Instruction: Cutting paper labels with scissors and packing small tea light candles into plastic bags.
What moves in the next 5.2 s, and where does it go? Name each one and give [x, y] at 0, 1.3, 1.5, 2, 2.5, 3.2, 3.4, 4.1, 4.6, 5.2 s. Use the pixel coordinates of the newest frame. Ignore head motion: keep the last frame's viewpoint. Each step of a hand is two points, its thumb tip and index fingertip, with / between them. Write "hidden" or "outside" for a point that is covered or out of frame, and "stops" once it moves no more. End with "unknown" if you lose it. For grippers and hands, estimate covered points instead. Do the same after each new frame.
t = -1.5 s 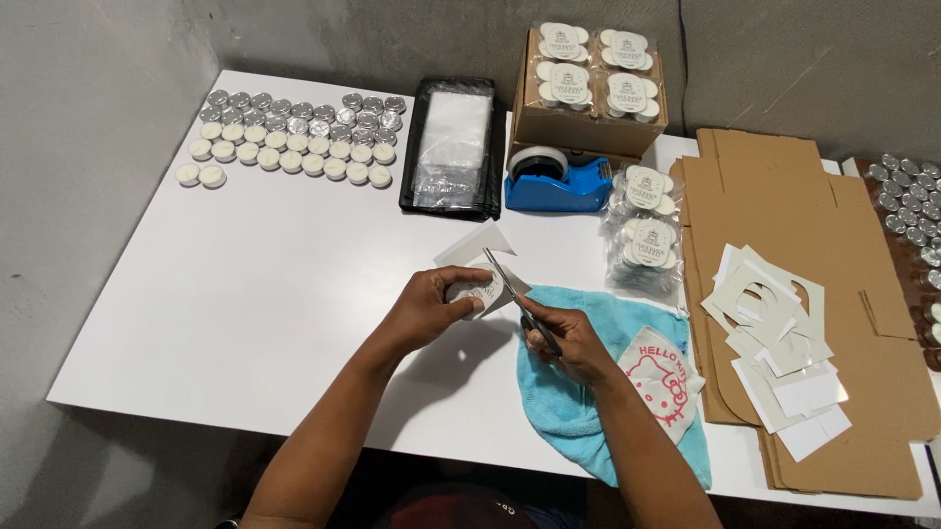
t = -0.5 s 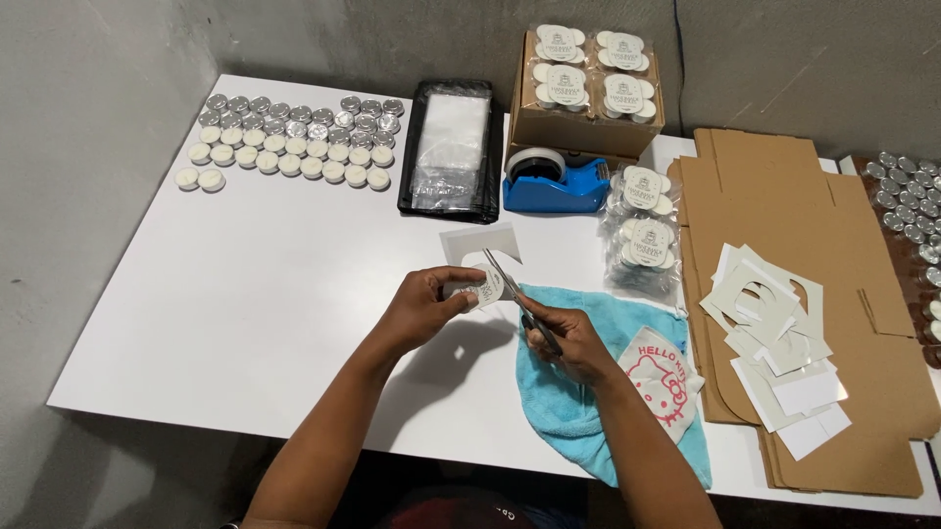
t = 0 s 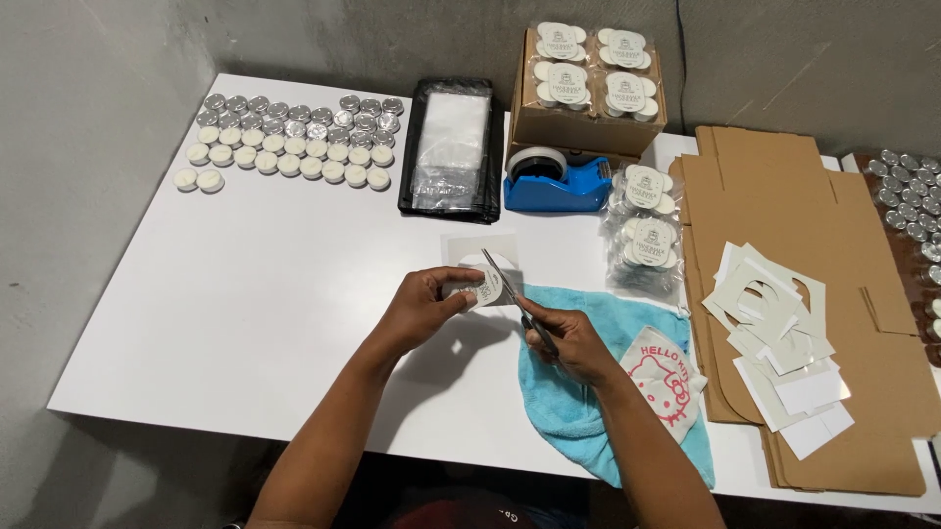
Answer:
black-handled scissors: [523, 310] [688, 321] [707, 330] [689, 303] [698, 327] stops
printed oval paper label: [476, 287] [392, 278] [396, 280] [393, 281] [391, 282] [394, 279] [397, 279] [439, 292] [495, 276] [654, 238]
square paper sheet with cutout: [481, 256] [478, 280] [478, 280] [478, 280] [476, 282] [733, 223] [762, 281] [756, 304] stops
left hand: [473, 298]/[481, 273] [377, 281]/[381, 249] [386, 288]/[382, 255] [376, 280]/[388, 252] [375, 274]/[379, 247] [378, 271]/[379, 251] [382, 270]/[380, 251] [428, 281]/[420, 259] [439, 287]/[435, 264] [220, 192]/[185, 168]
right hand: [525, 335]/[519, 299] [685, 344]/[699, 327] [707, 350]/[716, 343] [673, 328]/[678, 321] [497, 306]/[492, 293] [718, 267]/[722, 259] [762, 311]/[749, 308] [523, 285]/[519, 279] [509, 285]/[507, 281] [662, 248]/[681, 234]

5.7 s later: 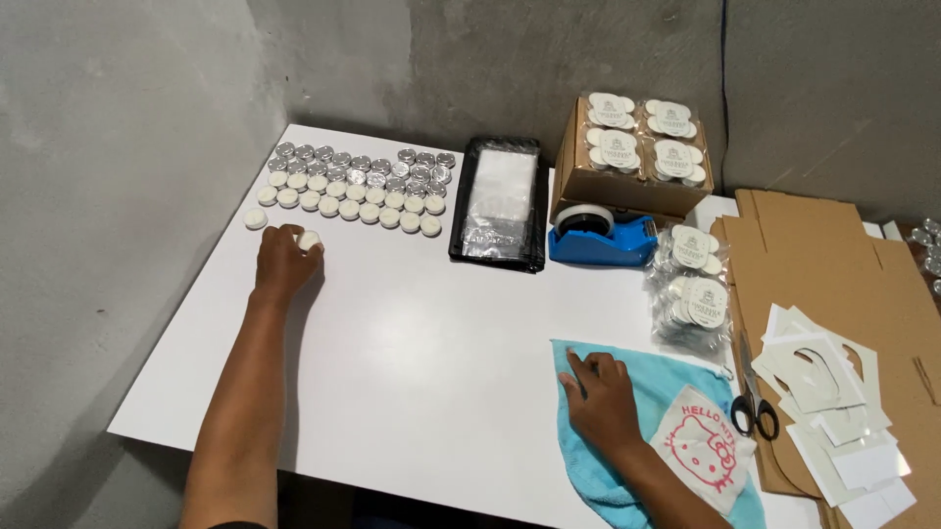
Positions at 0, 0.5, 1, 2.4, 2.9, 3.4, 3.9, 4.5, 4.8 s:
blue Hello Kitty cloth: [657, 433] [635, 438] [651, 438] [649, 436] [670, 447] [744, 479] [738, 474] [664, 407] [646, 395]
white tea light candle: [309, 241] [482, 342] [506, 364] [523, 368] [549, 346] [584, 292] [608, 288] stops
left hand: [318, 248]/[299, 233] [482, 360]/[480, 334] [519, 372]/[510, 358] [532, 373]/[523, 362] [553, 352]/[539, 331] [583, 304]/[575, 282] [607, 301]/[606, 275] [383, 282]/[378, 267] [277, 235]/[246, 226]
right hand: [564, 378]/[570, 350] [527, 362]/[515, 350] [527, 368]/[518, 349] [540, 361]/[528, 340] [558, 377]/[552, 390] [667, 377]/[654, 389] [669, 377]/[687, 409] [661, 370]/[654, 389] [658, 369]/[648, 380]

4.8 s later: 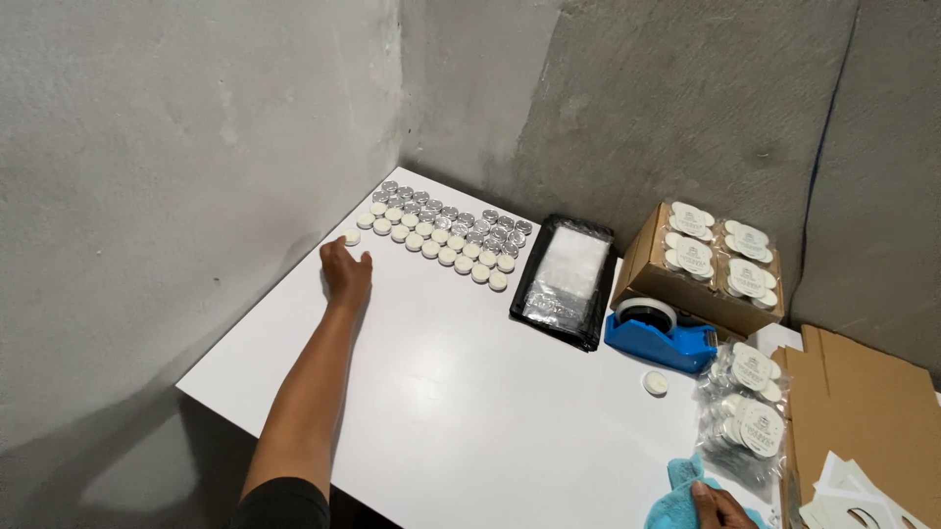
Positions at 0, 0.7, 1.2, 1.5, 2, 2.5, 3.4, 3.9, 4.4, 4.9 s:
blue Hello Kitty cloth: [688, 501] [684, 496] outside outside outside outside outside outside outside outside
white tea light candle: [350, 237] [358, 249] [468, 333] [537, 398] [556, 434] [577, 436] [579, 451] [581, 437] [573, 401] [633, 371]
left hand: [366, 255]/[344, 240] [367, 254]/[351, 243] [474, 343]/[465, 320] [534, 408]/[537, 382] [565, 445]/[576, 423] [589, 454]/[581, 415] [595, 452]/[590, 452] [589, 438]/[586, 419] [575, 415]/[570, 387] [633, 379]/[633, 349]
right hand: [697, 483]/[685, 493] [682, 483]/[670, 494] [641, 485]/[627, 484] [615, 472]/[605, 455] [593, 460]/[588, 434] [603, 440]/[583, 438] [594, 457]/[593, 430] [594, 453]/[581, 438] [632, 474]/[630, 491] [669, 485]/[667, 506]

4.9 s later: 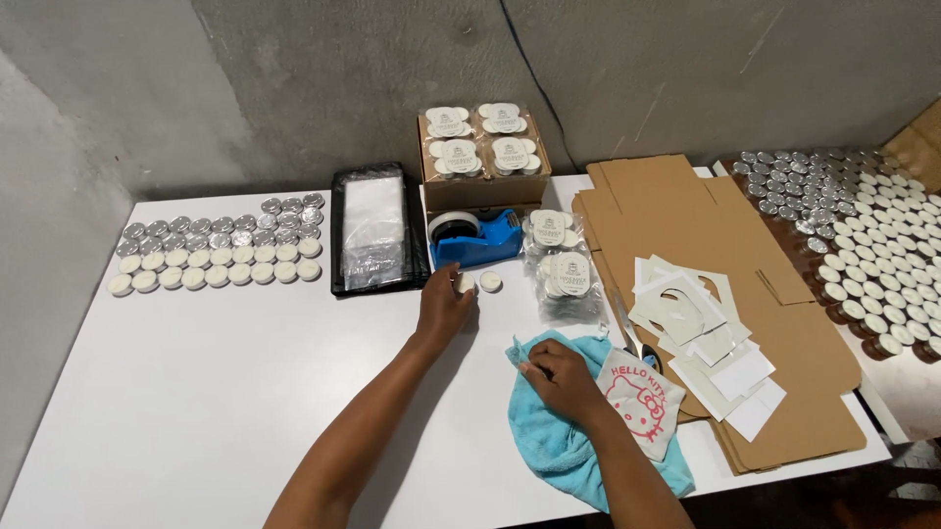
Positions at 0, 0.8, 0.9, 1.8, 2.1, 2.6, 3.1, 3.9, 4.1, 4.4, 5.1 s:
blue Hello Kitty cloth: [593, 419] [585, 393] [586, 385] [580, 379] [572, 395] [567, 417] [553, 407] stops
white tea light candle: [309, 269] [309, 269] [309, 269] [317, 291] [363, 334] [443, 367] stops
left hand: [468, 289]/[456, 263] [351, 323]/[344, 309] [331, 313]/[319, 297] [327, 297]/[307, 282] [375, 342]/[361, 323] [451, 381]/[446, 364] [459, 388]/[452, 373] [459, 383]/[454, 369] [457, 380]/[442, 348] [451, 368]/[440, 343] [455, 374]/[452, 359]
right hand: [523, 361]/[530, 378] [523, 367]/[526, 369] [523, 367]/[526, 371] [517, 366]/[518, 368] [503, 378]/[505, 379] [478, 383]/[464, 368] [463, 380]/[449, 362] [462, 368]/[445, 355] [464, 363]/[447, 354] [464, 368]/[450, 362] [457, 379]/[449, 352]

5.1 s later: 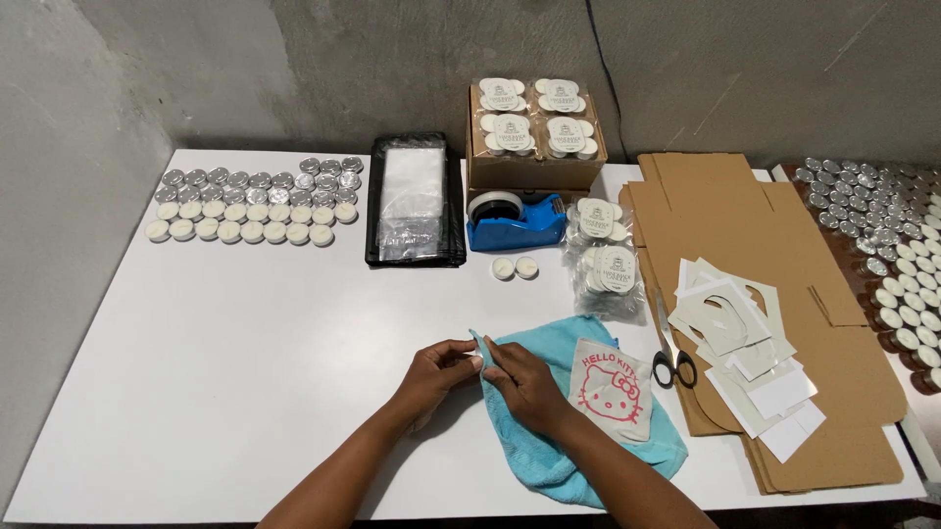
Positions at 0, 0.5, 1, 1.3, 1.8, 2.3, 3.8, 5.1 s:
blue Hello Kitty cloth: [579, 407] [598, 414] [640, 435] [645, 433] [630, 406] [597, 364] [602, 423] [570, 399]
white tea light candle: [476, 359] [481, 340] [526, 296] [537, 290] stops
white tea light candle: [321, 235] [321, 235] [321, 235] [321, 235] [321, 235] [321, 235] [414, 322] [467, 366]
left hand: [489, 361]/[484, 345] [485, 349]/[484, 329] [530, 310]/[516, 278] [534, 301]/[528, 269] [482, 317]/[480, 293] [342, 270]/[336, 255] [416, 335]/[405, 314] [475, 373]/[469, 355]
right hand: [488, 365]/[482, 337] [510, 378]/[514, 380] [573, 367]/[575, 374] [573, 363]/[577, 378] [575, 366]/[577, 371] [574, 355]/[578, 365] [518, 375]/[511, 368] [483, 361]/[469, 340]

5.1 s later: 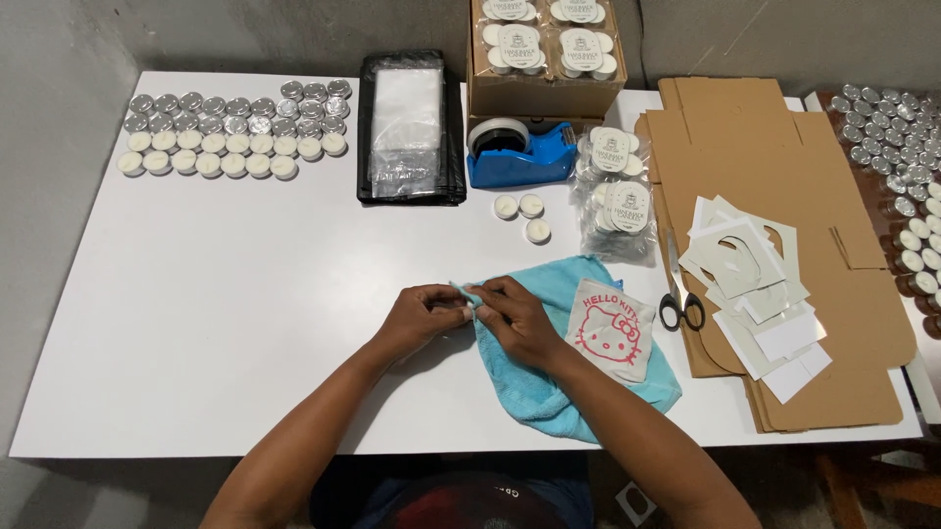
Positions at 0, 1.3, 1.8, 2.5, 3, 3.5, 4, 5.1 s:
blue Hello Kitty cloth: [570, 342] [578, 349] [634, 368] stops
white tea light candle: [463, 309] [475, 293] [502, 234] [512, 228] stops
clear plastic bag: hidden hidden hidden hidden [405, 170] [412, 260] [481, 315] [446, 311]
left hand: [471, 316]/[466, 298] [484, 303]/[474, 283] [506, 245]/[499, 221] [452, 224]/[451, 215] [385, 204]/[387, 201] [424, 290]/[426, 284] [452, 295]/[451, 275] [423, 277]/[431, 268]
right hand: [480, 304]/[466, 283] [486, 312]/[486, 311] [562, 305]/[560, 304] [562, 311]/[562, 297] [562, 309]/[562, 301] [536, 307]/[530, 289] [479, 299]/[474, 298] [526, 260]/[541, 240]

